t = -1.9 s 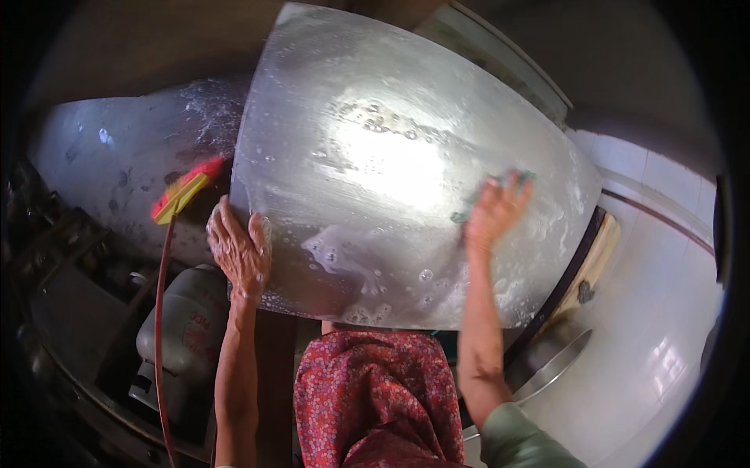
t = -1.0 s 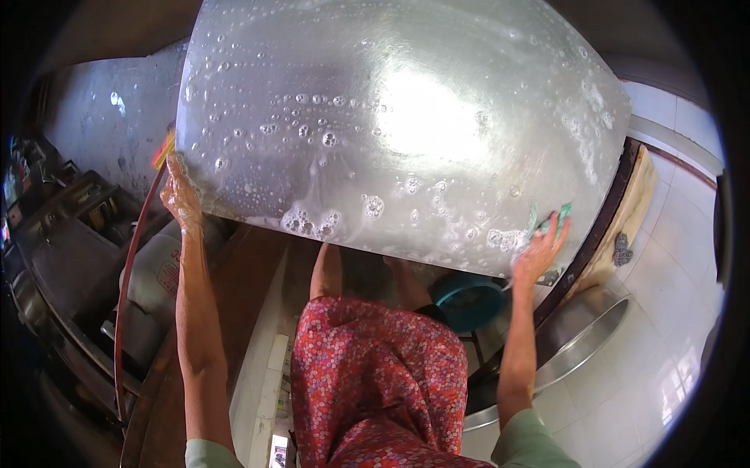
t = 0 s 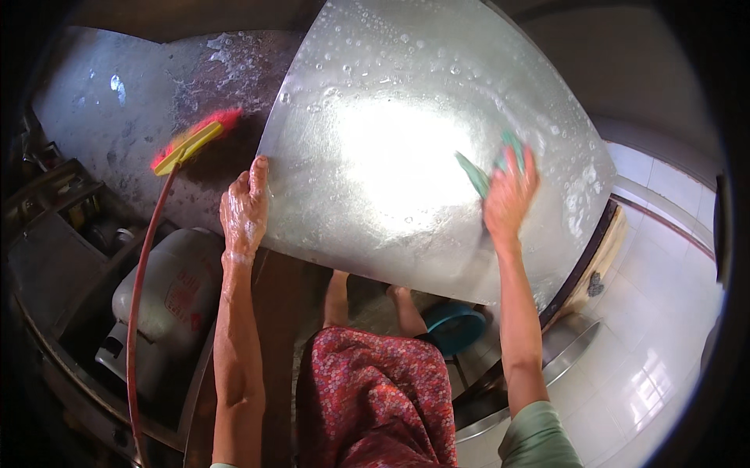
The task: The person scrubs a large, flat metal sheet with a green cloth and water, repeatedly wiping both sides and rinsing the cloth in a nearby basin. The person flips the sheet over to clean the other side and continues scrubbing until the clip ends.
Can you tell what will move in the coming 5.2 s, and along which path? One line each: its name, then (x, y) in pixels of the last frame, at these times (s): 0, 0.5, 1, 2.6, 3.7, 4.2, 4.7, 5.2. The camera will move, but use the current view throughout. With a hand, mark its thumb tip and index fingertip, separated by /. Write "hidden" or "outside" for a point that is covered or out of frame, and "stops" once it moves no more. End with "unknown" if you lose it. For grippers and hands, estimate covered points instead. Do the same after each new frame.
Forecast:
green cloth: (495, 166) (558, 138) (351, 153) (259, 42) (252, 0) (562, 172) (508, 174) (404, 181)
large flat metal sheet: (428, 158) (435, 144) (443, 161) (405, 95) (357, 101) (362, 109) (401, 128) (421, 165)
left hand: (262, 157)/(253, 196) (251, 171)/(252, 191) (224, 182)/(202, 164) (299, 136)/(281, 185) (316, 98)/(274, 64) (212, 182)/(200, 183) (192, 189)/(200, 190) (248, 227)/(237, 220)
right hand: (498, 174)/(508, 147) (544, 142)/(555, 133) (327, 193)/(340, 154) (271, 21)/(268, 20) outside/(259, 6) (560, 170)/(572, 170) (285, 46)/(282, 23) (376, 214)/(384, 175)

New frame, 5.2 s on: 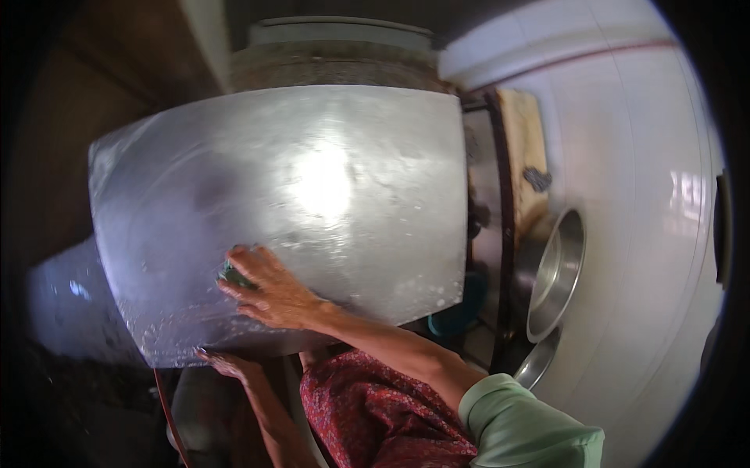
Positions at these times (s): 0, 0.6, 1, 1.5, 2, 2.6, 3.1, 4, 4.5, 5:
green cloth: (234, 275) (241, 277) (241, 277) (241, 277) (241, 277) (241, 277) (241, 277) (217, 268) (310, 226) (420, 221)
large flat metal sheet: (293, 211) (248, 189) (257, 202) (267, 201) stops
left hand: (206, 347)/(202, 344) (227, 332)/(238, 305) (363, 267)/(380, 272) (418, 216)/(434, 220) (366, 197)/(371, 202) (417, 211)/(429, 211) (390, 222)/(364, 205) (223, 268)/(212, 254) (224, 243)/(225, 235) (381, 199)/(394, 194)
right hand: (247, 300)/(229, 274) (403, 187)/(412, 174) (534, 263)/(521, 255) (520, 266)/(502, 272) (547, 258)/(533, 253) (491, 293)/(467, 287) (549, 281)/(541, 278) (344, 221)/(330, 220) (390, 194)/(378, 188) (393, 224)/(388, 199)

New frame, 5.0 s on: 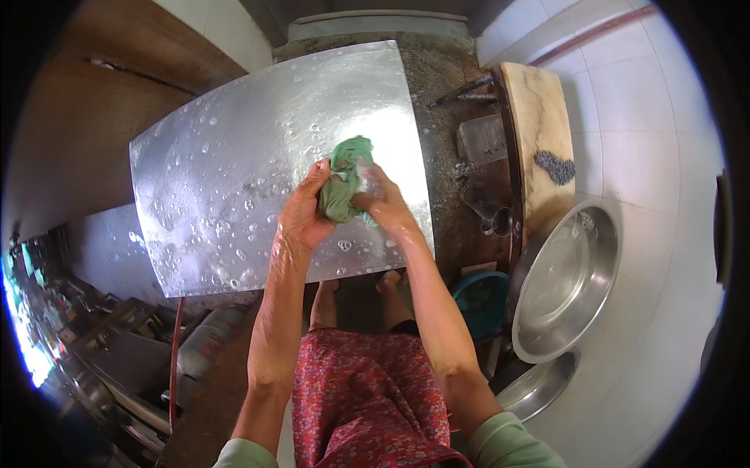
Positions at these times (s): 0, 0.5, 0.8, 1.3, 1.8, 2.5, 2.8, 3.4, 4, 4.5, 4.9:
green cloth: (345, 178) (374, 172) (404, 152) (389, 144) (395, 149) (386, 180) (406, 193) (230, 196) (270, 188) (271, 210) (302, 191)
left hand: (326, 160)/(348, 159) (271, 152)/(273, 158) (283, 180)/(279, 178) (367, 172)/(347, 165) (368, 158)/(373, 155) (361, 171)/(364, 169) (377, 170)/(388, 170) (263, 181)/(283, 156) (290, 182)/(302, 179) (295, 182)/(309, 189) (311, 175)/(323, 180)
right hand: (367, 192)/(375, 171) (403, 136)/(404, 143) (452, 173)/(451, 167) (563, 285)/(556, 283) (417, 210)/(408, 196) (557, 274)/(550, 279) (417, 164)/(414, 159) (247, 217)/(256, 184) (328, 125)/(321, 152) (289, 188)/(304, 213) (344, 146)/(346, 159)

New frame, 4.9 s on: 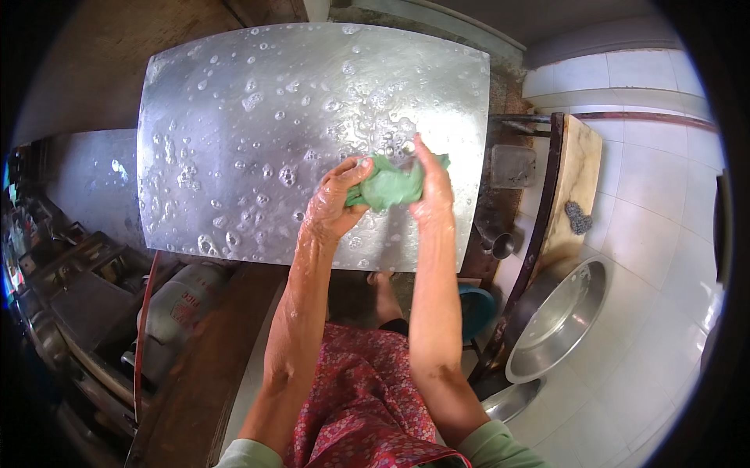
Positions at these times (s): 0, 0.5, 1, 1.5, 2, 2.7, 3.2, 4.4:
green cloth: (389, 184) (416, 201) (420, 196) (147, 162) (474, 121) (143, 84) (448, 85) (169, 202)
left hand: (361, 156)/(369, 165) (398, 188)/(399, 201) (337, 247)/(315, 213) (164, 187)/(148, 176) (158, 190)/(161, 206) (162, 195)/(167, 218) (157, 197)/(167, 215) (163, 233)/(168, 234)
right hand: (410, 139)/(402, 151) (445, 168)/(441, 178) (400, 197)/(434, 182) (160, 165)/(150, 150) (465, 118)/(483, 108) (151, 94)/(141, 83) (434, 89)/(444, 77) (155, 225)/(151, 218)

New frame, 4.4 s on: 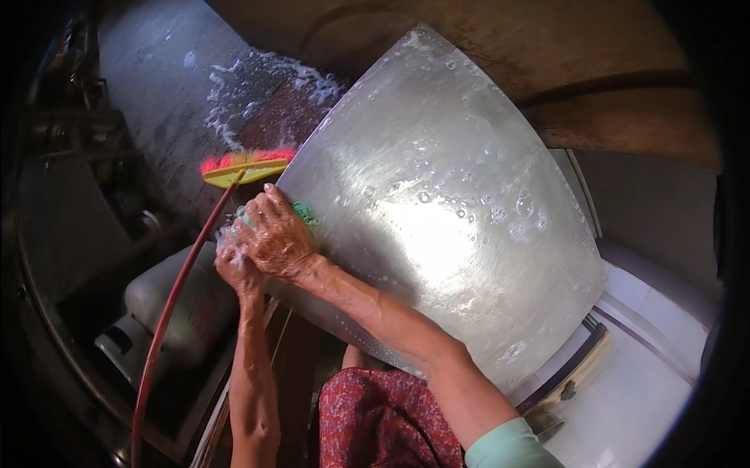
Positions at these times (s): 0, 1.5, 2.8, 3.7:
green cloth: (287, 214) (416, 62) (347, 326) (319, 304)
large flat metal sheet: (439, 216) (424, 234) (436, 210) (426, 229)
left hand: (240, 233)/(244, 235) (252, 246)/(258, 263) (236, 268)/(263, 265) (245, 255)/(261, 246)
right hand: (247, 230)/(244, 214) (382, 56)/(383, 50) (354, 347)/(347, 341) (321, 333)/(311, 314)

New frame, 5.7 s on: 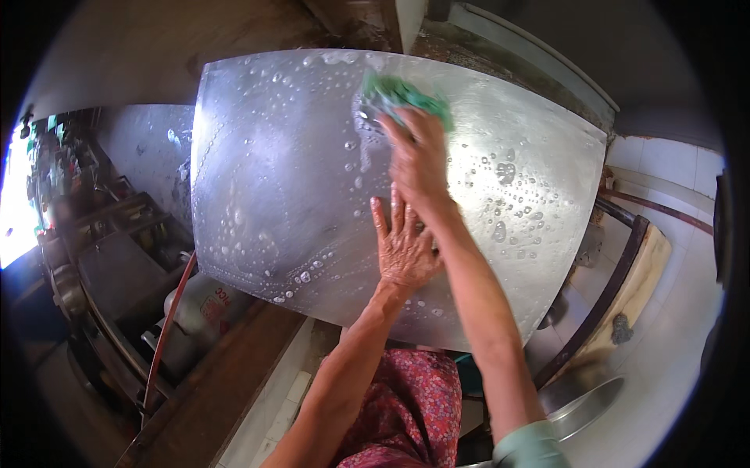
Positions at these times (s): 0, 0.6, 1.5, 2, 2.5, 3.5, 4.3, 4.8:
green cloth: (405, 99) (539, 98) (403, 194) (252, 115) (394, 283) (192, 125) (349, 140) (392, 179)
large flat metal sheet: (393, 193) (393, 193) (343, 191) (309, 203) (360, 215) (325, 177) (348, 185) (348, 185)
left hand: (449, 241)/(431, 194) (260, 224)/(231, 202) (197, 209)/(191, 207) (219, 211)/(205, 192) (204, 230)/(180, 237) (195, 229)/(208, 239) (248, 194)/(227, 176) (255, 176)/(232, 159)
right hand: (397, 138)/(388, 113) (524, 110)/(539, 98) (400, 227)/(411, 193) (245, 134)/(258, 116) (378, 302)/(388, 283) (194, 146)/(195, 135) (364, 186)/(362, 162) (401, 223)/(406, 200)

